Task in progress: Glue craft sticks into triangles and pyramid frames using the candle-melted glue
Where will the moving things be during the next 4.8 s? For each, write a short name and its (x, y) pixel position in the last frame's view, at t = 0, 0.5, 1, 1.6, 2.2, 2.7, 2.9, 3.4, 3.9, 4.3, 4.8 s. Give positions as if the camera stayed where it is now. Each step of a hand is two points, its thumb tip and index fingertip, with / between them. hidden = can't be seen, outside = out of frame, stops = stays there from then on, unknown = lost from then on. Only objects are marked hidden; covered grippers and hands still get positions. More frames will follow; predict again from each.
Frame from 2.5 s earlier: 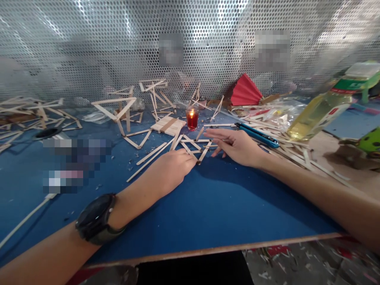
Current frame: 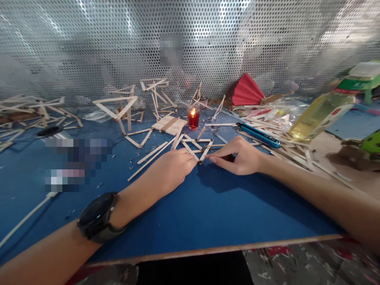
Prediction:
right hand: (213, 161)/(209, 165) (215, 156)/(216, 159) (209, 153)/(211, 154) (214, 144)/(227, 155) (212, 165)/(208, 169) (212, 162)/(206, 165) (212, 164)/(208, 167) (212, 163)/(205, 166) (213, 165)/(207, 170) stops

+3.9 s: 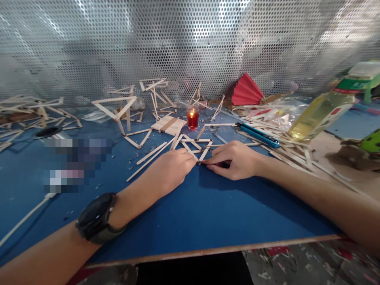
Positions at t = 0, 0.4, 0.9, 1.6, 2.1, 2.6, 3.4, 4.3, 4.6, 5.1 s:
left hand: (189, 163)/(193, 168) (187, 163)/(193, 168) (187, 163)/(193, 168) (187, 164)/(193, 169) (188, 164)/(193, 168) (188, 163)/(193, 168) (188, 164)/(194, 167) (191, 161)/(195, 165) (193, 162)/(196, 164) (195, 164)/(200, 156)
right hand: (213, 166)/(207, 170) (212, 165)/(208, 169) (211, 166)/(206, 170) (212, 166)/(210, 171) (211, 166)/(206, 171) (210, 166)/(207, 170) (210, 160)/(208, 161) (211, 154)/(205, 152) (211, 160)/(207, 161) (211, 162)/(206, 164)

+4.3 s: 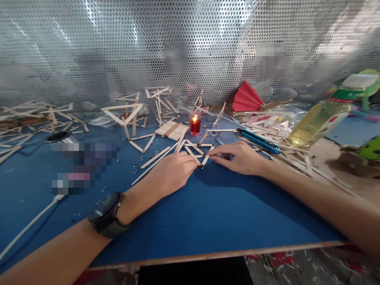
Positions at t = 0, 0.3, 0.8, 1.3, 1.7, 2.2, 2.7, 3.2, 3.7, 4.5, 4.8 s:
left hand: (194, 165)/(198, 169) (196, 166)/(199, 169) (198, 168)/(203, 160) (197, 167)/(202, 163) (197, 168)/(203, 167) (195, 167)/(202, 166) (195, 167)/(203, 166) (194, 168)/(204, 164) (195, 167)/(205, 164) (195, 168)/(203, 167) (195, 168)/(204, 166)
right hand: (214, 159)/(208, 157) (213, 164)/(210, 165) (214, 167)/(209, 169) (213, 169)/(207, 171) (213, 168)/(201, 166) (209, 164)/(214, 167) (210, 142)/(194, 153) (200, 137)/(188, 154) (201, 139)/(187, 153) (202, 144)/(190, 156) (202, 144)/(189, 155)

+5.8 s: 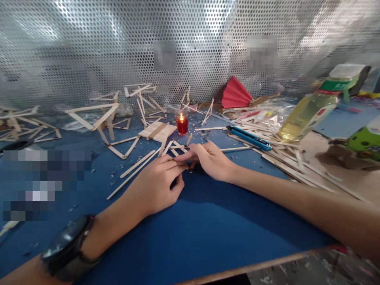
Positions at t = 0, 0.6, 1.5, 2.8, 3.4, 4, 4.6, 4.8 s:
right hand: (188, 147)/(173, 162) (188, 145)/(174, 162) (199, 169)/(191, 172) (198, 177)/(192, 179) (197, 174)/(200, 180) (198, 169)/(203, 177) (197, 172)/(204, 180) (197, 171)/(199, 177)

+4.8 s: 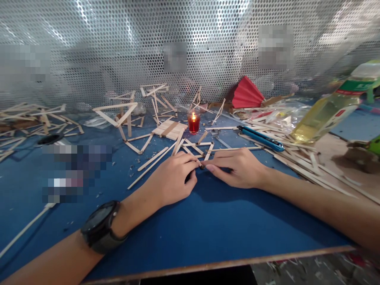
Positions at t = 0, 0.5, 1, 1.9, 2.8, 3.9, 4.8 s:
craft stick pyramid frame: (195, 150) (195, 150) (195, 150) (195, 149) (194, 150) (194, 153) (201, 159)
left hand: (195, 171)/(204, 167) (195, 170)/(203, 168) (194, 170)/(203, 168) (195, 170)/(203, 168) (194, 171)/(203, 167) (179, 146)/(178, 151) (188, 149)/(183, 169)
right hand: (210, 166)/(210, 172) (208, 166)/(220, 177) (208, 166)/(219, 177) (208, 167)/(209, 173) (212, 163)/(203, 159) (218, 152)/(215, 153) (214, 148)/(216, 151)

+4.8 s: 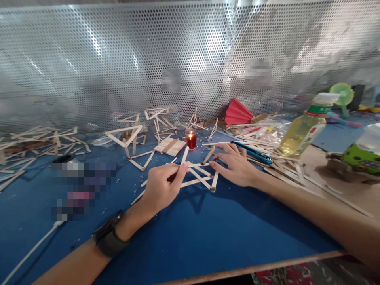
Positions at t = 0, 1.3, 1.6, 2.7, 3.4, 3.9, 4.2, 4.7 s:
craft stick pyramid frame: (198, 173) (212, 161) (212, 160) (209, 160) stops
left hand: (187, 166)/(183, 183) (175, 161)/(175, 164) (168, 156)/(171, 143) (206, 180)/(204, 179) (203, 180)/(205, 178) (200, 181)/(202, 182) (204, 181)/(200, 185) (200, 172)/(200, 187)
right hand: (210, 163)/(213, 165) (221, 141)/(218, 148) (222, 140)/(216, 147) (220, 140)/(217, 148) (217, 145)/(215, 144) (219, 147)/(218, 138) (220, 146)/(219, 138) (220, 150)/(213, 135)

